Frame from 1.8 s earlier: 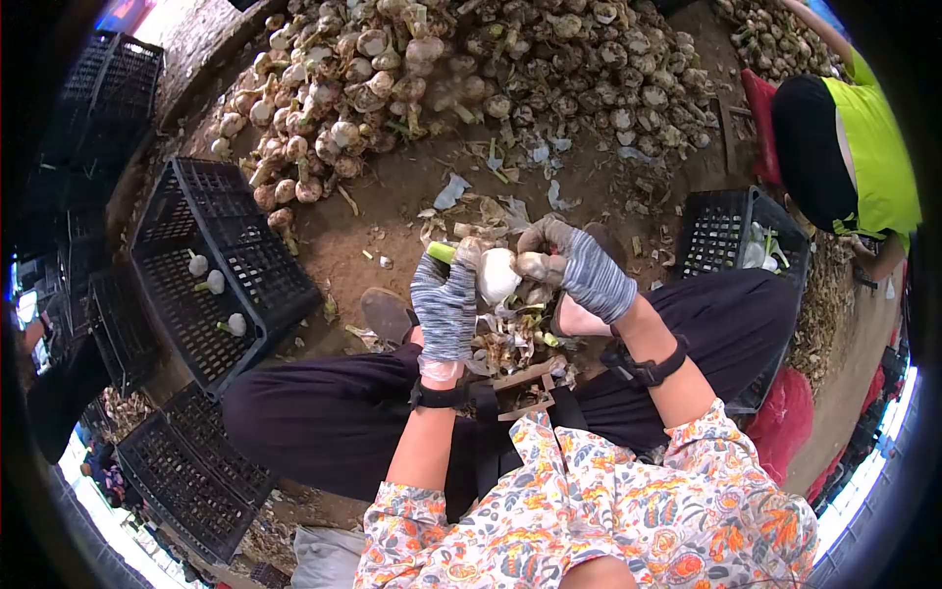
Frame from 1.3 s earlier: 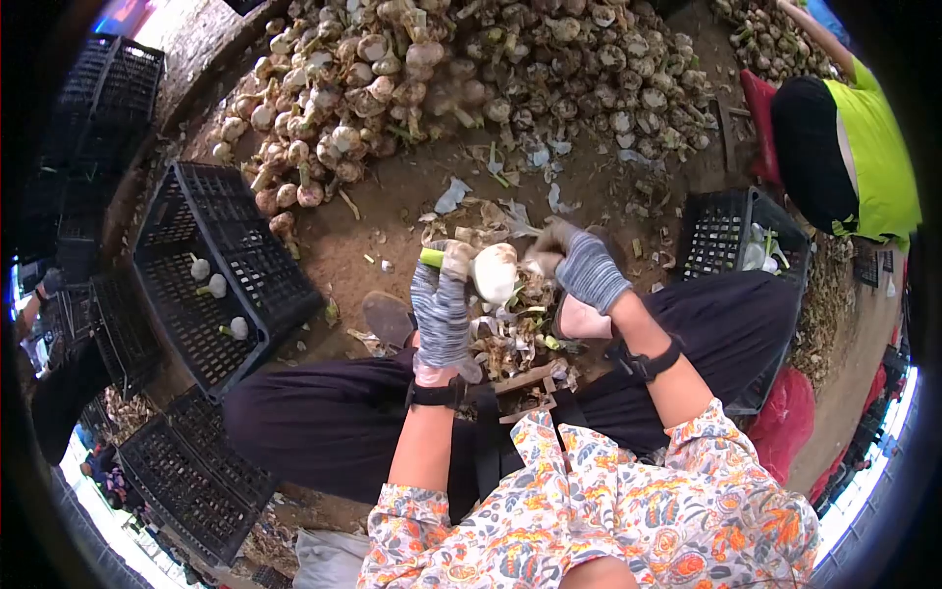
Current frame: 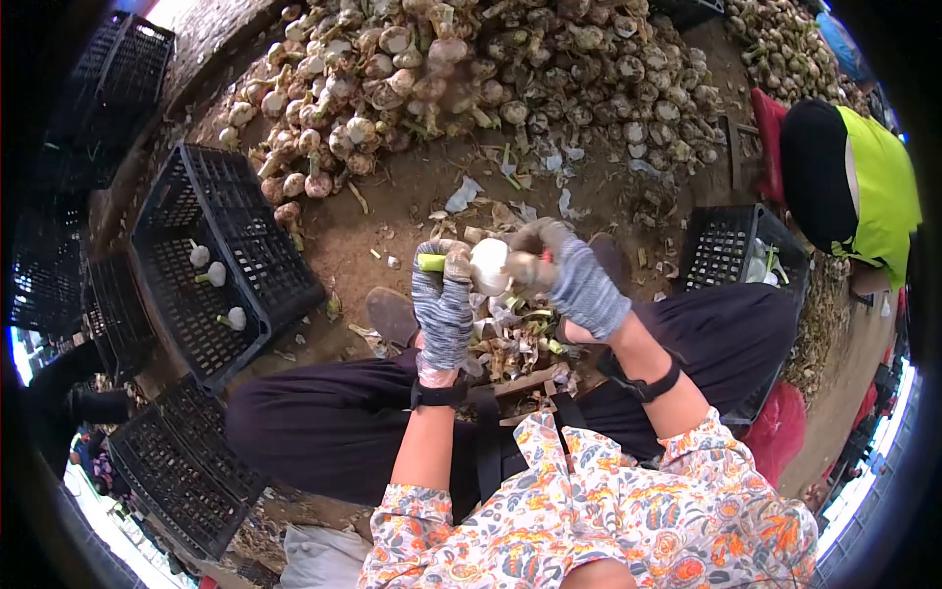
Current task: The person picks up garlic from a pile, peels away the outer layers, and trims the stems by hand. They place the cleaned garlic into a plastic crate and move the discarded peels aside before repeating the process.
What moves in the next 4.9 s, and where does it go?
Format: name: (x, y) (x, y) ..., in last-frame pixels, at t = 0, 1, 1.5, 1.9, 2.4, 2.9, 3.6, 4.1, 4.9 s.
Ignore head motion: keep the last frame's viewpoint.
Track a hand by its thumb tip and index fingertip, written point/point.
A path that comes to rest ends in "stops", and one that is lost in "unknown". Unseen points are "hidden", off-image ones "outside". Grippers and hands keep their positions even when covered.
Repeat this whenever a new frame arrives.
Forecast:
garlic bulb with green stem: (489, 264) (246, 304) stops
garlic bulb with long green stem: hidden (443, 62) (437, 232) (459, 269) (496, 267) (498, 261) (521, 270) (529, 282) (454, 241)
left hand: (461, 254)/(459, 249) (329, 231)/(328, 221) (462, 260)/(421, 200) (417, 241)/(451, 235) (495, 263)/(463, 229) (475, 239)/(494, 233) (485, 282)/(500, 231) (524, 314)/(534, 255) (427, 277)/(437, 217)
right hand: (513, 259)/(517, 249) (449, 48)/(469, 45) (475, 222)/(474, 216) (497, 298)/(492, 271) (532, 279)/(526, 265) (567, 261)/(540, 252) (584, 239)/(555, 245) (607, 235)/(573, 234) (587, 222)/(592, 208)

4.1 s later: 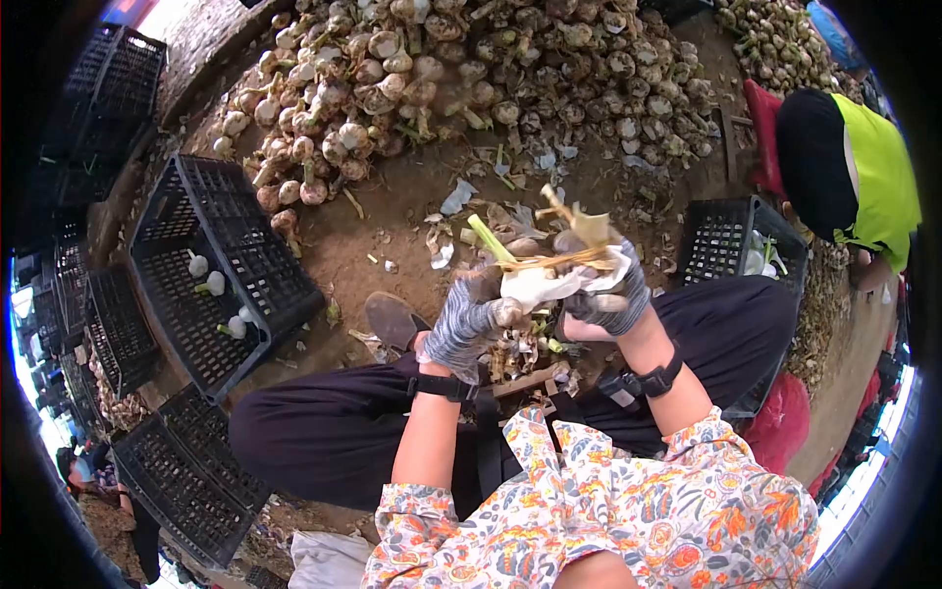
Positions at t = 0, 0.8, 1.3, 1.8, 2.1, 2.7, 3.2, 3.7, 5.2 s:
garlic bulb with long green stem: (523, 283) (457, 241) (501, 241) (494, 258) (490, 256) (436, 259) (236, 295) stops
garlic bulb with green stem: hidden hidden hidden hidden hidden hidden hidden (429, 146) (506, 268)
left hand: (518, 315)/(528, 255) (421, 281)/(429, 221) (482, 268)/(476, 223) (458, 247)/(477, 237) (452, 250)/(457, 236) (403, 261)/(416, 240) (266, 271)/(278, 248) (386, 228)/(364, 212) (517, 268)/(500, 249)
right hand: (601, 232)/(567, 232) (582, 220)/(587, 206) (537, 246)/(540, 238) (590, 238)/(571, 240) (515, 250)/(518, 228) (470, 247)/(475, 237) (427, 107)/(434, 90) (449, 113)/(439, 117) (538, 268)/(538, 235)

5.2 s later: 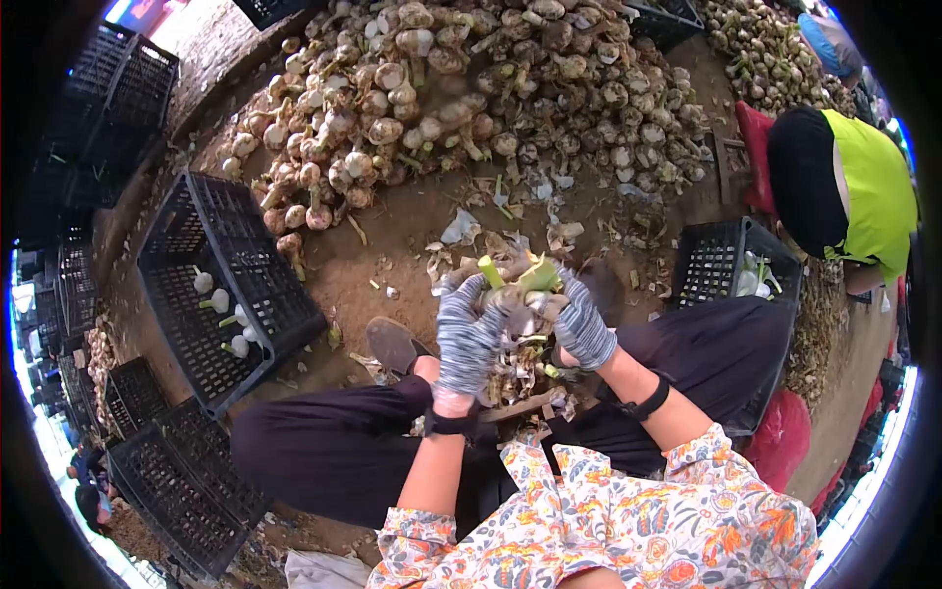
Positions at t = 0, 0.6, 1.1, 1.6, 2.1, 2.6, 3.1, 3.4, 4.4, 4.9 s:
garlic bulb with green stem: (502, 294) (471, 278) (482, 268) (489, 279) (490, 274) (475, 270) (500, 298) (489, 290) (200, 245) (200, 245)
garlic bulb with green stem: hidden hidden hidden hidden hidden hidden hidden hidden (370, 152) (592, 294)
left hand: (512, 294)/(496, 277) (430, 276)/(452, 261) (440, 277)/(462, 267) (443, 276)/(448, 283) (458, 283)/(448, 284) (428, 273)/(436, 287) (451, 278)/(449, 289) (443, 268)/(457, 278) (357, 262)/(357, 248) (579, 312)/(554, 258)
right hand: (531, 294)/(532, 263) (562, 310)/(533, 302) (500, 279)/(503, 261) (500, 285)/(496, 275) (504, 286)/(506, 268) (539, 289)/(532, 281) (509, 304)/(508, 308) (516, 302)/(514, 292) (397, 163)/(396, 155) (544, 282)/(540, 281)

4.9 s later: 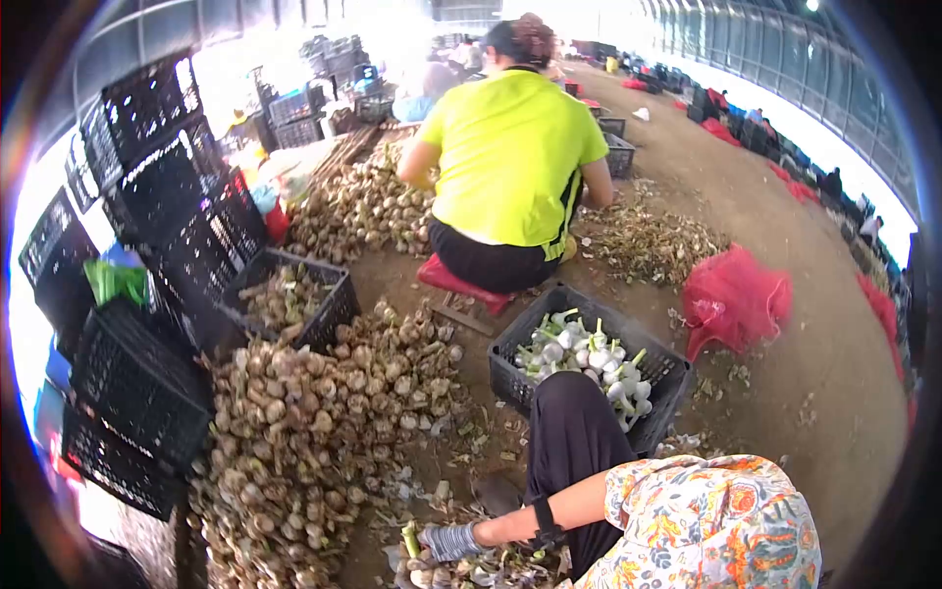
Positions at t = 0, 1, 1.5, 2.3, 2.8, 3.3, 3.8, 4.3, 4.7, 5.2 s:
garlic bulb with green stem: (418, 561) (425, 575) (421, 575) outside outside outside stops
garlic bulb with thick green stem: hidden hidden hidden hidden hidden hidden (300, 562) outside outside outside
left hand: (429, 569)/(400, 557) (457, 553)/(425, 551) (451, 558)/(425, 555) outside/(405, 588) outside outside outside outside outside outside
right hand: (421, 561)/(423, 560) (446, 568)/(435, 567) (432, 558)/(427, 568) (417, 544)/(412, 559) (444, 571)/(437, 556) (321, 570)/(319, 556) (294, 557)/(295, 551) outside (377, 587)/(375, 584) outside

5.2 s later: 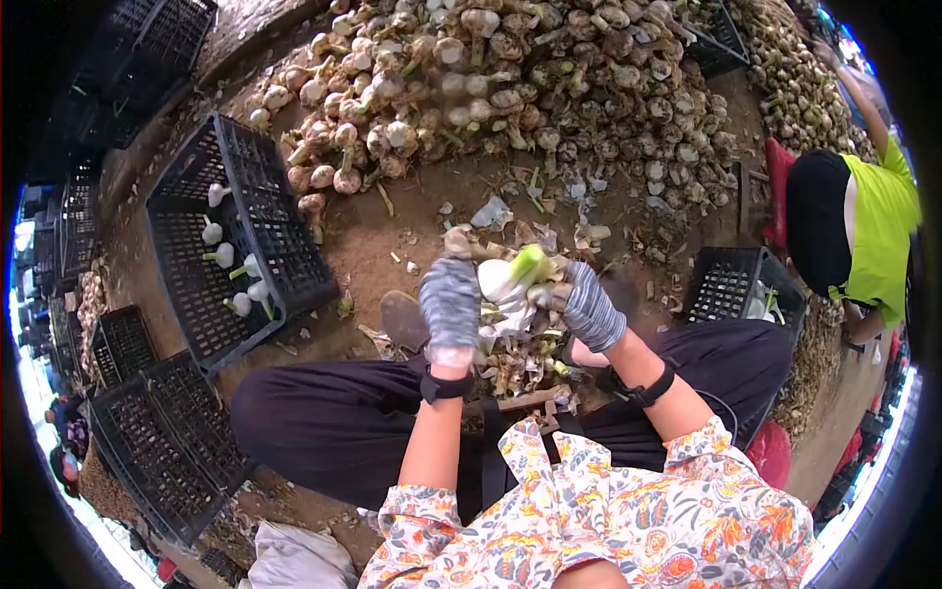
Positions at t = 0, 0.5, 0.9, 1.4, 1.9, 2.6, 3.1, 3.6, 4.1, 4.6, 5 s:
garlic bulb with thick green stem: (499, 280) (522, 279) (526, 283) (531, 258) (530, 280) (679, 246) hidden hidden hidden hidden hidden
garlic bulb with short green stem: hidden hidden hidden hidden hidden hidden (401, 131) (569, 217) (570, 249) (571, 263) (576, 291)
left hand: (467, 245)/(470, 249) (493, 253)/(525, 254) (519, 272)/(510, 251) (511, 274)/(501, 244) (500, 269)/(513, 246) (502, 213)/(482, 204) (413, 142)/(400, 114) (595, 248)/(566, 187) (583, 257)/(568, 221) (584, 264)/(573, 236) (571, 285)/(568, 262)
right hand: (529, 302)/(523, 286) (547, 290)/(552, 268) (559, 286)/(555, 262) (584, 265)/(578, 246) (590, 286)/(570, 268) (665, 253)/(671, 225) (707, 231)/(713, 219) (585, 202)/(579, 191) (606, 254)/(594, 245) (598, 274)/(596, 251) (621, 243)/(605, 249)

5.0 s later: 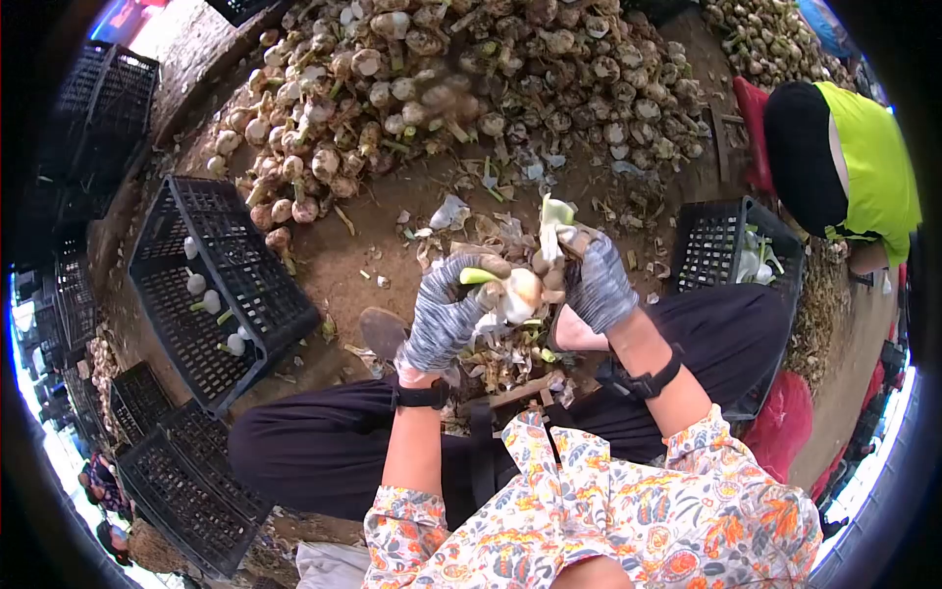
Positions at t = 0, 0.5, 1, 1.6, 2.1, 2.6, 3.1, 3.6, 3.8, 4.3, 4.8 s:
garlic bulb with short green stem: (517, 293) (509, 285) (508, 281) (490, 258) (524, 261) hidden hidden hidden hidden hidden hidden
garlic bulb with dry stem: hidden hidden hidden hidden hidden hidden (482, 143) (525, 221) (526, 228) (517, 256) (525, 265)
left hand: (502, 291)/(500, 265) (504, 276)/(497, 247) (497, 276)/(495, 254) (461, 263)/(474, 254) (497, 253)/(497, 248) (418, 146)/(402, 112) (504, 156)/(477, 126) (543, 251)/(509, 196) (546, 257)/(513, 205) (479, 226)/(515, 246) (541, 258)/(505, 229)
right hand: (563, 230)/(548, 239) (523, 262)/(523, 250) (535, 275)/(527, 258) (530, 279)/(529, 250) (526, 263)/(524, 224) (777, 251)/(784, 247) (542, 159)/(542, 154) (552, 210)/(541, 199) (558, 220)/(543, 211) (543, 269)/(541, 245) (557, 263)/(546, 264)

